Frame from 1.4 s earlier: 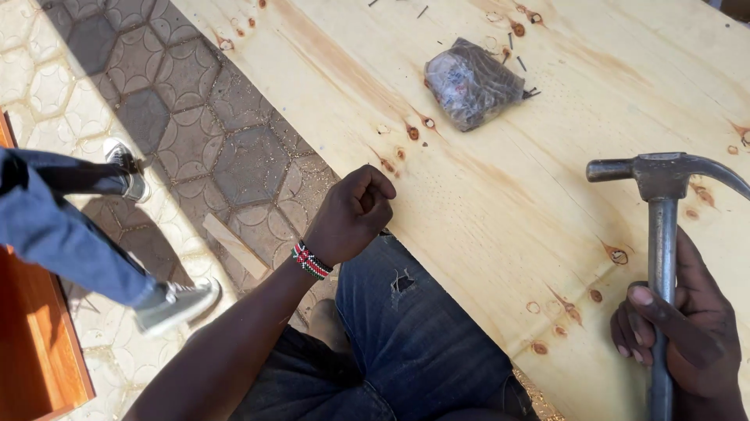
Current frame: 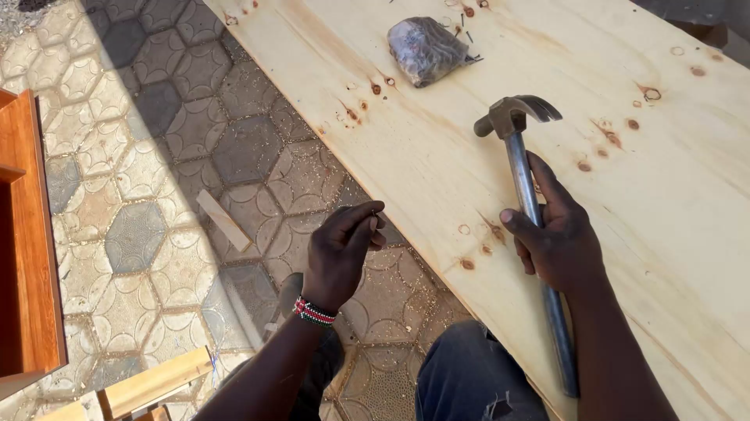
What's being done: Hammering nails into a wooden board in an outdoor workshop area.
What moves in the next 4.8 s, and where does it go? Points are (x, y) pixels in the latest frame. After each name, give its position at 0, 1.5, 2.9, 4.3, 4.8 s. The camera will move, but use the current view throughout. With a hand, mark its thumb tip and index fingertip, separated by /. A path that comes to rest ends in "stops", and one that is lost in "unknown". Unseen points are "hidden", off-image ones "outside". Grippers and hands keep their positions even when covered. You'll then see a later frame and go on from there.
steel claw hammer: (526, 199) (445, 238) (413, 230) (400, 213) (395, 228)
small metal nail: (379, 216) (368, 190) (366, 192) stops
left hand: (373, 219)/(381, 205) (375, 174)/(380, 173) (376, 175)/(381, 171) (345, 199)/(340, 142) (342, 196)/(339, 142)
right hand: (506, 212)/(525, 152) (431, 254)/(432, 183) (402, 247)/(389, 187) (381, 248)/(390, 166) (386, 250)/(386, 184)

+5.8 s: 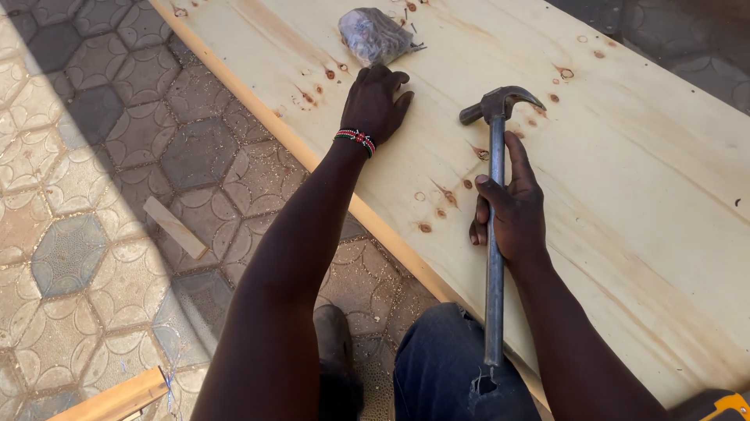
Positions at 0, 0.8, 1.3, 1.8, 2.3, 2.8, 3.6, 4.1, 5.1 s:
steel claw hammer: (497, 175) (493, 166) (489, 177) (482, 182) (445, 212) (420, 235) (423, 262) (419, 232) (499, 271)
small metal nail: hidden hidden (319, 157) (356, 185) (375, 198) (374, 201) hidden hidden hidden
left hand: (405, 93)/(401, 80) (384, 75)/(381, 75) (320, 165)/(323, 151) (357, 191)/(361, 181) (373, 196)/(378, 193) (372, 200)/(378, 196) (379, 225)/(348, 165) (377, 227)/(351, 169) (361, 184)/(367, 149)
right hand: (479, 178)/(505, 131) (478, 171)/(502, 124) (472, 185)/(497, 139) (465, 191)/(488, 143) (430, 232)/(430, 159) (408, 263)/(404, 191) (405, 272)/(399, 211) (423, 254)/(411, 202) (494, 285)/(503, 229)

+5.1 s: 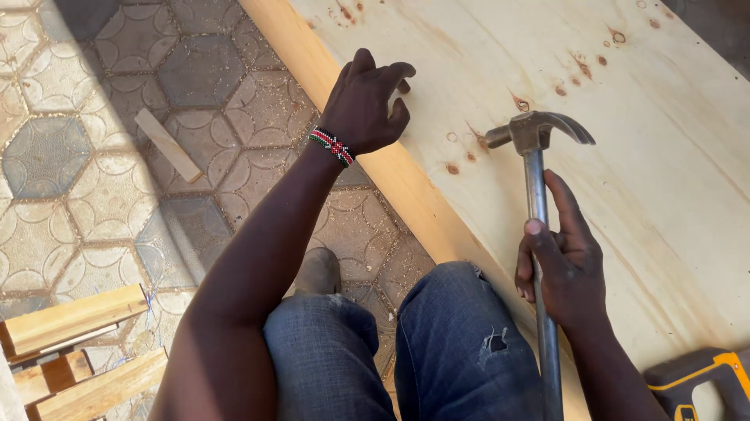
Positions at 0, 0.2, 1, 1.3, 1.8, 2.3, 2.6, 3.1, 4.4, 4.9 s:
steel claw hammer: (538, 210) (623, 241) (658, 262) (665, 263) (659, 270) (583, 262) (517, 244) (536, 240) (530, 242) (548, 249)
small metal nail: hidden hidden outside (426, 75) (430, 174) (445, 183) (443, 186) (445, 182) hidden hidden
left hand: (398, 110)/(413, 73) (438, 58)/(439, 36) outside (418, 84)/(416, 78) (431, 176)/(432, 173) (443, 183)/(445, 184) (440, 185)/(439, 186) (442, 185)/(443, 187) (399, 193)/(427, 153) (404, 189)/(421, 155)
right hand: (534, 221)/(549, 171) (608, 259)/(639, 202) (648, 290)/(666, 226) (651, 289)/(674, 221) (638, 294)/(675, 226) (581, 292)/(584, 211) (511, 258)/(498, 195) (534, 265)/(526, 194) (523, 247)/(513, 190) (545, 270)/(543, 212)

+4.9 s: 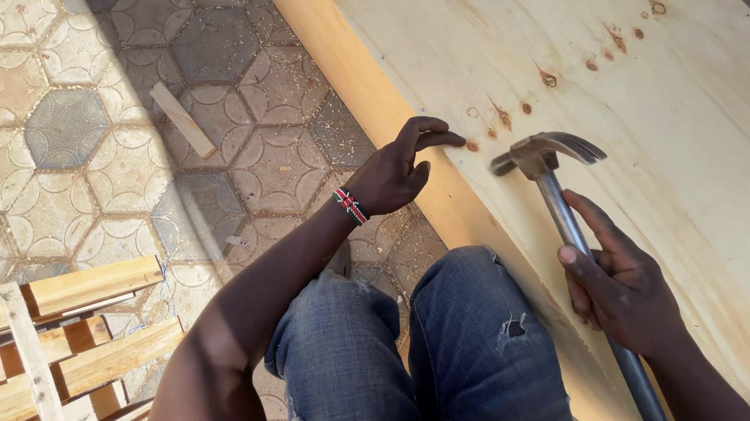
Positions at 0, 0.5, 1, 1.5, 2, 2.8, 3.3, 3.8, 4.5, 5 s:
steel claw hammer: (570, 230) (638, 237) (627, 236) (624, 238) (641, 248) (659, 272) (680, 307) (620, 311) (668, 314) outside
small metal nail: hidden hidden hidden hidden hidden (463, 97) (509, 230) stops
left hand: (420, 166)/(440, 130) outside outside (495, 21)/(490, 22) (521, 108)/(509, 99) (466, 104)/(471, 92) (507, 227)/(515, 229) (510, 228)/(518, 231) (511, 228)/(517, 234) (510, 229)/(524, 212)
right hand: (565, 251)/(566, 192) (620, 269)/(650, 208) (606, 270)/(640, 215) (602, 277)/(636, 217) (621, 274)/(648, 209) (639, 281)/(676, 216) (667, 327)/(694, 248) (620, 336)/(603, 261) (658, 352)/(670, 271) (724, 383)/outside

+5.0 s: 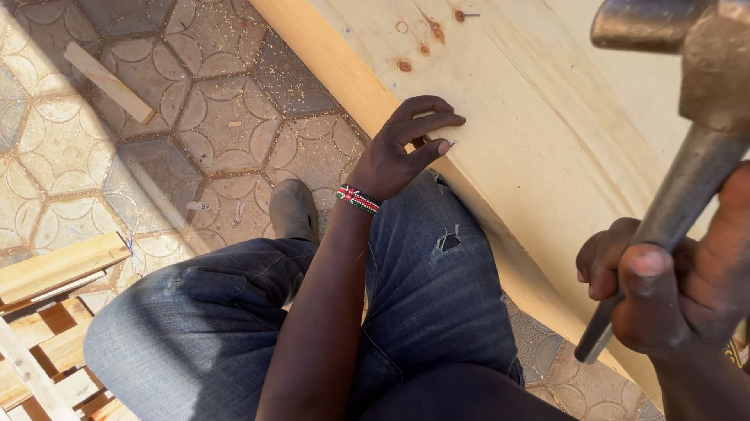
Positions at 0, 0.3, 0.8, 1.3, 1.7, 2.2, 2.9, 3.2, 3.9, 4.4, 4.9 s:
steel claw hammer: (674, 210) (589, 193) (596, 207) (569, 201) (673, 237) (697, 261) (640, 248) (638, 273) (648, 277) outside (634, 334)
small metal nail: (472, 15) (472, 15) (472, 15) (472, 15) (472, 36) (472, 62) hidden hidden (473, 147) (520, 228) (525, 224)
left hand: (449, 141)/(462, 122) (438, 137)/(448, 85) (429, 129)/(446, 92) (437, 90)/(446, 80) (466, 22)/(462, 14) (460, 66)/(459, 59) (489, 60)/(494, 47) (480, 77)/(491, 64) (471, 155)/(481, 147) (520, 230)/(523, 224) (524, 227)/(526, 221)
right hand: (626, 249)/(696, 151) (592, 234)/(606, 152) (577, 240)/(598, 164) (565, 219)/(572, 158) (655, 269)/(687, 197) (665, 296)/(712, 222) (612, 272)/(662, 229) (606, 282)/(652, 241) (627, 289)/(664, 247) (698, 391)/outside (636, 375)/(614, 348)

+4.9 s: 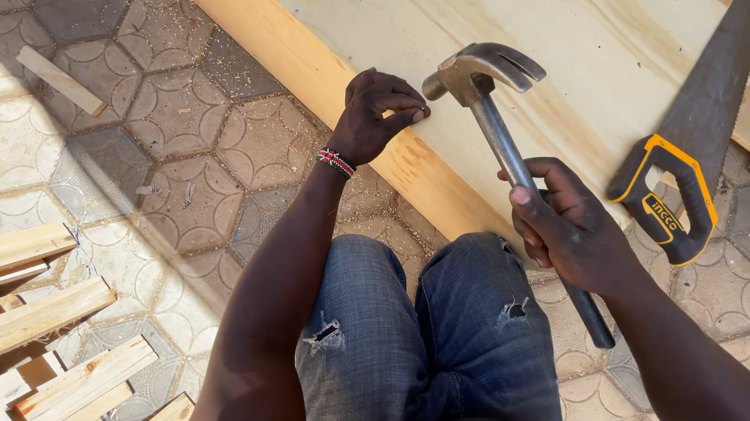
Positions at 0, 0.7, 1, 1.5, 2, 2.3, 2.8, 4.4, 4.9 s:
steel claw hammer: (511, 160) (498, 164) (512, 141) (502, 150) (490, 169) (497, 146) (476, 54) hidden hidden
left hand: (424, 114)/(427, 112) (423, 116)/(425, 113) (423, 116)/(426, 114) (403, 118)/(399, 54) (373, 133)/(391, 62) (374, 134)/(391, 64) (377, 87)/(370, 43) unknown
right hand: (517, 195)/(503, 187) (507, 179)/(492, 133) (520, 177)/(518, 124) (520, 181)/(529, 128) (499, 187)/(484, 141) (505, 176)/(500, 119) (472, 65)/(458, 52) unknown

